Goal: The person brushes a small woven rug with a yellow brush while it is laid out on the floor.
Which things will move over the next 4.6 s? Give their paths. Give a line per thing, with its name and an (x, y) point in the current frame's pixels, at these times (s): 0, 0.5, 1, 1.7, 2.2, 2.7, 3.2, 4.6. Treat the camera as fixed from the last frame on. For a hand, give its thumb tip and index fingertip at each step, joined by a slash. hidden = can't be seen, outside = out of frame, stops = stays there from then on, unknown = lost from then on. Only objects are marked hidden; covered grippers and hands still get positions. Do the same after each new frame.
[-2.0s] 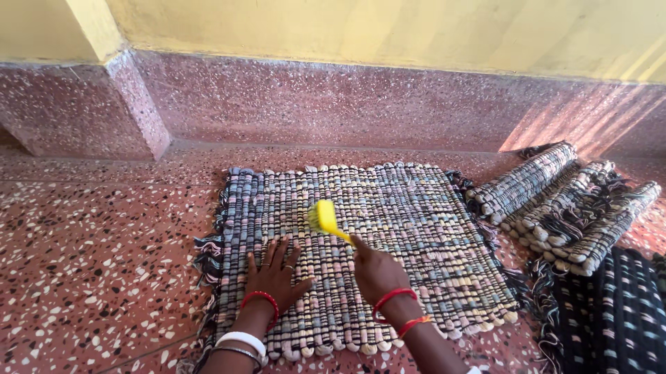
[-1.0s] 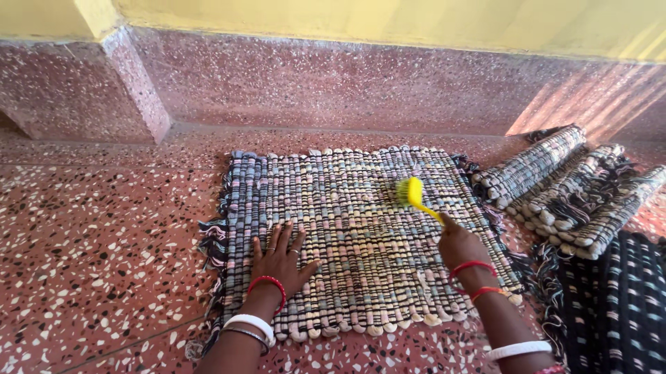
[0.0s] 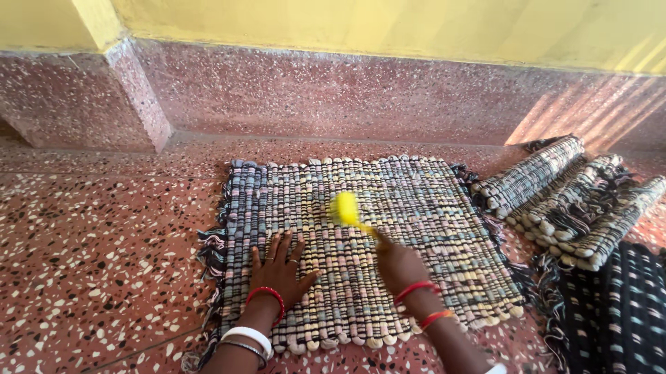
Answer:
yellow scrub brush: (351, 215) (403, 210) (388, 209) (383, 212) (318, 223) (328, 210) (388, 209) (391, 209)
multicolored woven rug with black fringe: (360, 246) (360, 246) (360, 246) (374, 244) stops
left hand: (317, 272)/(300, 237) (317, 273)/(299, 240) (318, 271)/(301, 237) (301, 259)/(284, 231) (291, 263)/(274, 234) stops
right hand: (382, 246)/(376, 230) (430, 238)/(426, 222) (423, 239)/(414, 224) (415, 243)/(410, 227) (357, 258)/(350, 238) (352, 249)/(353, 236) (412, 241)/(409, 224) (418, 244)/(416, 226)

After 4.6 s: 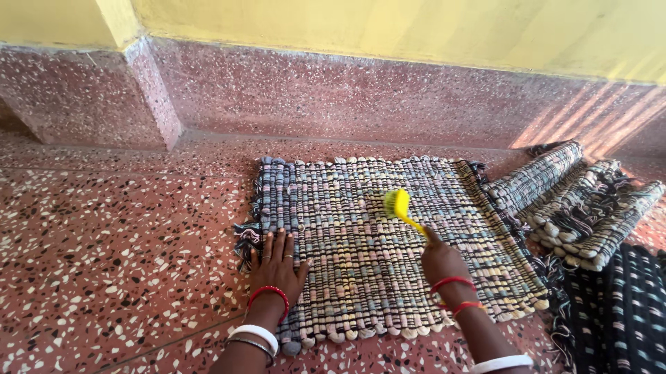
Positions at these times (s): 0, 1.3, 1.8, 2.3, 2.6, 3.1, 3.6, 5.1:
yellow scrub brush: (403, 210) (374, 212) (316, 222) (384, 199) (334, 220) (353, 204) (413, 209) (407, 203)
right hand: (429, 243)/(427, 227) (407, 250)/(404, 239) (352, 264)/(345, 240) (405, 237)/(405, 219) (372, 255)/(367, 234) (379, 245)/(378, 223) (434, 242)/(432, 226) (428, 239)/(425, 218)

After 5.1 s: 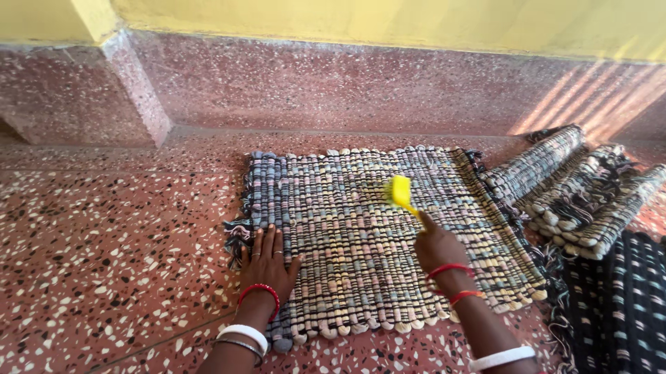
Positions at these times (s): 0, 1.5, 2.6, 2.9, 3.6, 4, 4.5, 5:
yellow scrub brush: (403, 196) (390, 195) (374, 204) (384, 196) (383, 198) (381, 206) (308, 217) (377, 197)
right hand: (424, 233)/(421, 210) (413, 229)/(412, 228) (409, 241)/(404, 226) (409, 230)/(407, 214) (406, 226)/(403, 211) (417, 238)/(410, 221) (346, 257)/(337, 234) (404, 230)/(399, 223)

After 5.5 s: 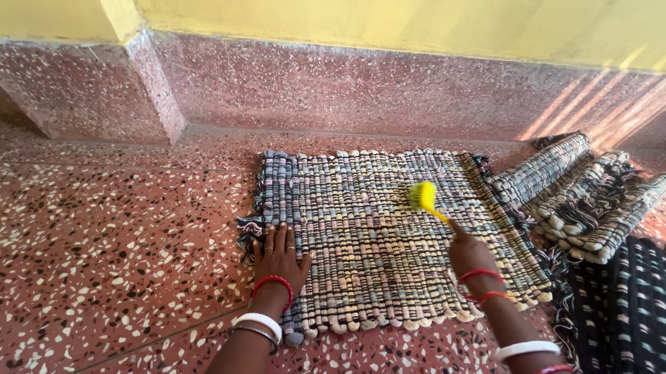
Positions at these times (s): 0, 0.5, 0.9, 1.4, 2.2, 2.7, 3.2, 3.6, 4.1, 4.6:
yellow scrub brush: (428, 202) (396, 201) (406, 195) (447, 203) (438, 201) (442, 201) (376, 203) (420, 199) (436, 201) (394, 204)
multicolored woven rug with black fringe: (393, 234) (391, 235) (374, 231) (334, 229) stops
left hand: (309, 252)/(287, 227) (384, 255)/(378, 233) (369, 243)/(360, 224) (327, 243)/(315, 225) (335, 249)/(315, 225) (331, 247)/(324, 224) stops
right hand: (458, 237)/(453, 221) (430, 236)/(420, 218) (430, 234)/(429, 239) (473, 233)/(464, 217) (457, 233)/(454, 215) (466, 236)/(459, 218) (409, 240)/(400, 222) (441, 236)/(438, 218) (461, 234)/(455, 216) (429, 237)/(419, 221)

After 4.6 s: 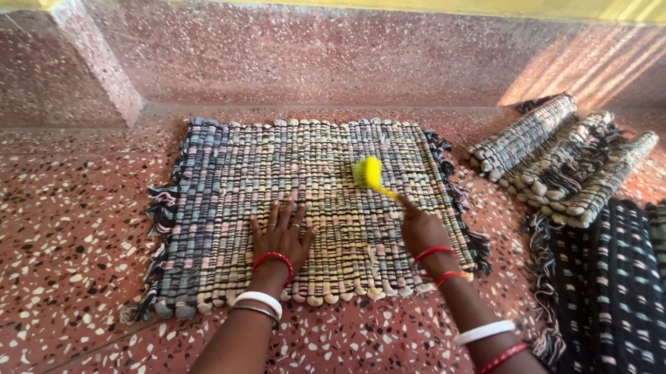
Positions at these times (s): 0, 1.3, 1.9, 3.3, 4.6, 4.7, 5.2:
yellow scrub brush: (374, 179) (375, 179) (361, 180) (388, 198) (379, 193) (410, 187) (352, 202)
left hand: (312, 229)/(300, 204) (312, 229)/(300, 204) (313, 227)/(301, 203) (358, 271)/(334, 219) (340, 241)/(309, 202) stops
right hand: (410, 211)/(400, 196) (410, 215)/(401, 197) (395, 218)/(386, 200) (432, 234)/(417, 211) (421, 228)/(410, 211) (452, 223)/(440, 205) (392, 240)/(384, 223)

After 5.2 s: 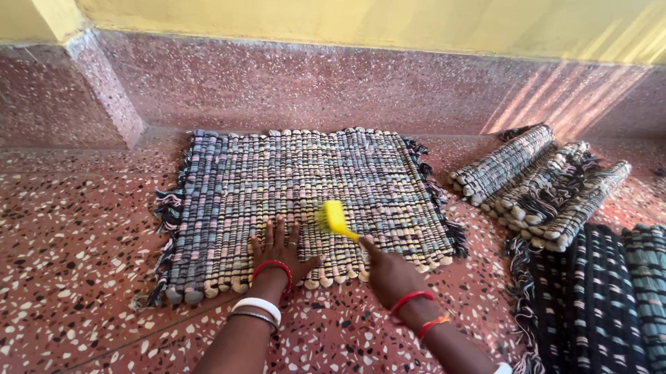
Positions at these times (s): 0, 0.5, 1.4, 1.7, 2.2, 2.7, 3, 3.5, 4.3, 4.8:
yellow scrub brush: (337, 222) (370, 204) (349, 214) (400, 205) (379, 211) (324, 221) (414, 206) (372, 212) (401, 209) (342, 220)
left hand: (322, 259)/(296, 221) (324, 260)/(294, 225) (344, 249)/(305, 220) (328, 253)/(308, 222) (297, 246)/(277, 223) stops
right hand: (375, 260)/(368, 243) (401, 241)/(393, 223) (388, 243)/(377, 229) (428, 239)/(421, 227) (418, 243)/(408, 225) (366, 260)/(356, 238) (443, 239)/(436, 221) (413, 248)/(400, 227) (435, 242)/(426, 225) (385, 256)/(376, 239)

